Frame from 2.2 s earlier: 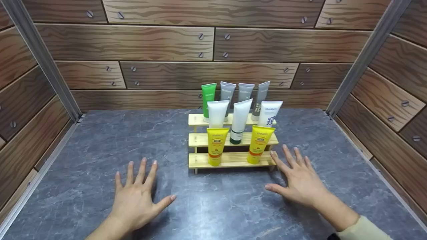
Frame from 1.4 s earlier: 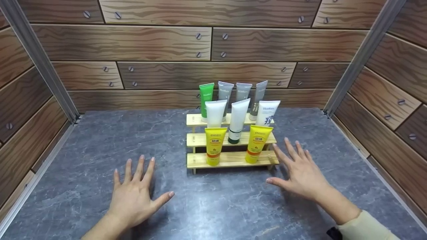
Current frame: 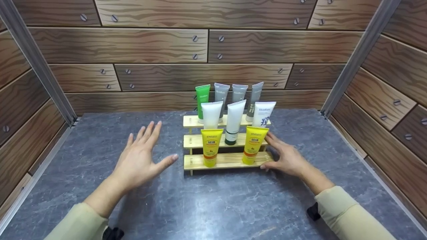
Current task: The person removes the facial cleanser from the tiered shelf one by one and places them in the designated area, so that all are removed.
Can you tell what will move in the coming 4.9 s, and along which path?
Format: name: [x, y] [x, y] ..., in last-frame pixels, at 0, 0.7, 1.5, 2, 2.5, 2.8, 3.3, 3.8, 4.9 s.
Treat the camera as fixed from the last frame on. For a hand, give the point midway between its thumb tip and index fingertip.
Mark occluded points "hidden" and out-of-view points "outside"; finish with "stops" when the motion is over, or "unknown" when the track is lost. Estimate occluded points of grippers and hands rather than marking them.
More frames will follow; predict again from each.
green cleanser tube: [202, 103] [202, 103] [202, 103] [202, 102] [197, 101] [181, 98] [164, 105] [162, 118] [169, 135]
left hand: [176, 141] [192, 99] [205, 86] [208, 94] [202, 91] [186, 84] [168, 89] [167, 106] [175, 124]

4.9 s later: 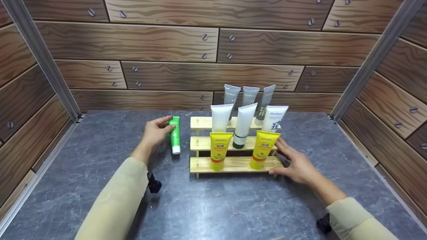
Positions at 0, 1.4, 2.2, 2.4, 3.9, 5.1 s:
green cleanser tube: [175, 135] [181, 145] stops
left hand: [181, 124] [188, 135] [187, 136] [187, 136] [177, 127] [216, 94]

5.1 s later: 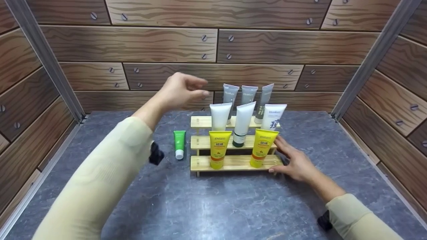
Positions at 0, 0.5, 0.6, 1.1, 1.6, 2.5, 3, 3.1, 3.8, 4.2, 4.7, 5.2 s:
gray cleanser tube: [229, 101] [229, 101] [229, 101] [229, 102] [229, 102] [218, 102] [201, 101] [198, 101] [178, 98] [167, 101] [162, 108] [158, 117]
left hand: [215, 93] [236, 90] [237, 91] [239, 94] [236, 97] [223, 95] [207, 91] [204, 91] [183, 88] [173, 90] [167, 98] [164, 106]

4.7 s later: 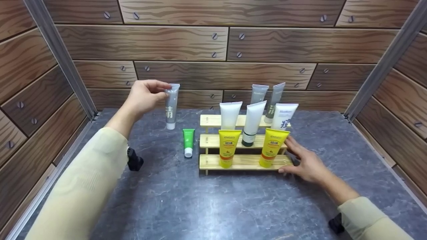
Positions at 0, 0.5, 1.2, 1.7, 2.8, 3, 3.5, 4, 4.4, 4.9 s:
gray cleanser tube: [171, 107] [167, 115] [167, 126] [169, 131] [172, 141] [173, 141] [174, 141] [175, 144] stops
left hand: [177, 96] [174, 104] [174, 114] [176, 119] [178, 130] [181, 130] [182, 132] [184, 135] stops

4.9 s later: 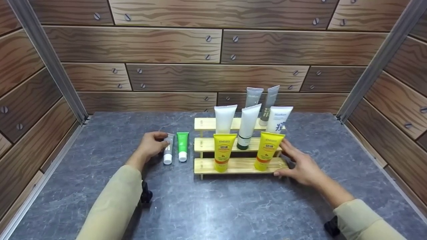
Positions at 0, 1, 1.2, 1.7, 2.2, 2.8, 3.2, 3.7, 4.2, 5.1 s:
left hand: [176, 141] [176, 142] [175, 142] [171, 140] [171, 134] [179, 113] [204, 98] [242, 88] [259, 90] [261, 102]

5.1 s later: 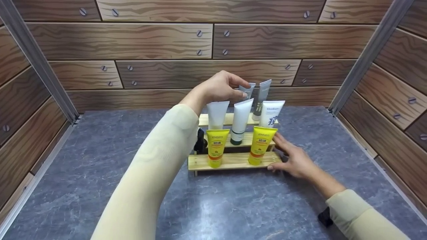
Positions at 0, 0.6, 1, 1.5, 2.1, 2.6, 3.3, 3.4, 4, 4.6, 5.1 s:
gray cleanser tube: [244, 99] [243, 99] [241, 99] [229, 95] [196, 88] [173, 93] [150, 107] [147, 109] [142, 117] [139, 126] [138, 135]
left hand: [253, 96] [250, 97] [248, 95] [237, 88] [201, 78] [177, 81] [156, 95] [153, 97] [148, 104] [145, 114] [145, 122]

